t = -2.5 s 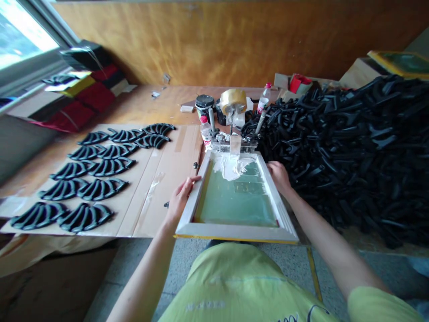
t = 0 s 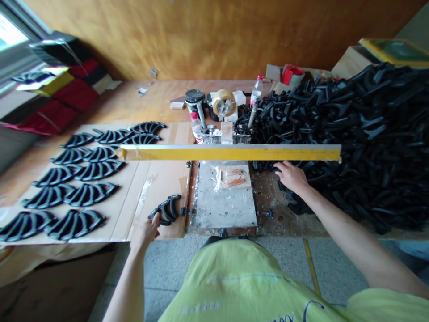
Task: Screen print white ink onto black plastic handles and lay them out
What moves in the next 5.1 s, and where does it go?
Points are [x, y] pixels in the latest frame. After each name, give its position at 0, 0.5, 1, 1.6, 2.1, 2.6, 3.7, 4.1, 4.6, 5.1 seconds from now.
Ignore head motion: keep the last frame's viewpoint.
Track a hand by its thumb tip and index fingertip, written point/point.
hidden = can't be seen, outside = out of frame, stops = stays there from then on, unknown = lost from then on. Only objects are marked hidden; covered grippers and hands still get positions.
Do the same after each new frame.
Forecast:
screen printing frame with yellow edge: [229, 152] [236, 150] [232, 188] [229, 192] [232, 193] [239, 145] [230, 150] [233, 148] [229, 193] [229, 192]
small wooden squeegee: [227, 132] [227, 132] [227, 132] [220, 175] [218, 173] [223, 135] [223, 135] [223, 135] [223, 135] [224, 173]
black plastic handle: [280, 172] [229, 176] hidden hidden hidden [220, 179] [153, 216] [143, 224] stops
black plastic handle: hidden hidden hidden hidden hidden hidden [248, 171] [230, 176] hidden hidden
right hand: [276, 173]/[272, 170] [231, 175]/[234, 166] [259, 159]/[255, 154] [232, 174]/[228, 177] [228, 174]/[223, 170] unknown

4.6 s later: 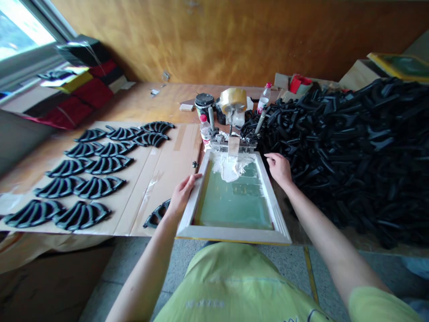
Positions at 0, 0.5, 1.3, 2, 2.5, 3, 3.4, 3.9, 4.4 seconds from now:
screen printing frame with yellow edge: [233, 195] [233, 194] [233, 193] [239, 147] stops
small wooden squeegee: [233, 146] [231, 175] [233, 135] stops
black plastic handle: hidden hidden hidden [199, 200] [146, 231] hidden hidden hidden hidden
black plastic handle: hidden hidden hidden hidden [281, 186] [234, 177] stops
fan-shaped bunch of black handles: [158, 215] [158, 215] [158, 215] [158, 215] [158, 215] [151, 218] [144, 220] [134, 213] [133, 203]
left hand: [196, 178]/[201, 176] [204, 190]/[202, 184] [187, 173]/[200, 174] [199, 200]/[207, 205] [151, 229]/[164, 232] unknown
right hand: [268, 160]/[262, 154] [236, 177]/[233, 180] [244, 142]/[243, 128] [242, 199]/[233, 197] [279, 190]/[278, 185] [237, 184]/[230, 181] [185, 206]/[181, 205] [168, 213]/[174, 208] [168, 207]/[169, 202]

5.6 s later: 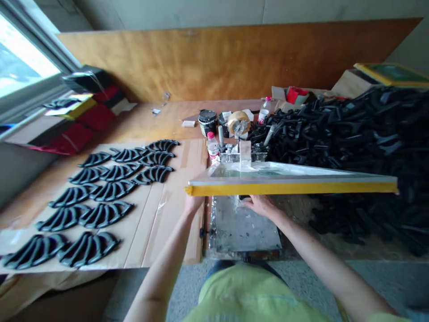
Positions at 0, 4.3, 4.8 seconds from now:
left hand: [206, 186]/[204, 180] [233, 185]/[234, 182] [233, 192]/[233, 181]
right hand: [245, 202]/[244, 193] [254, 176]/[251, 176] [264, 178]/[255, 180]

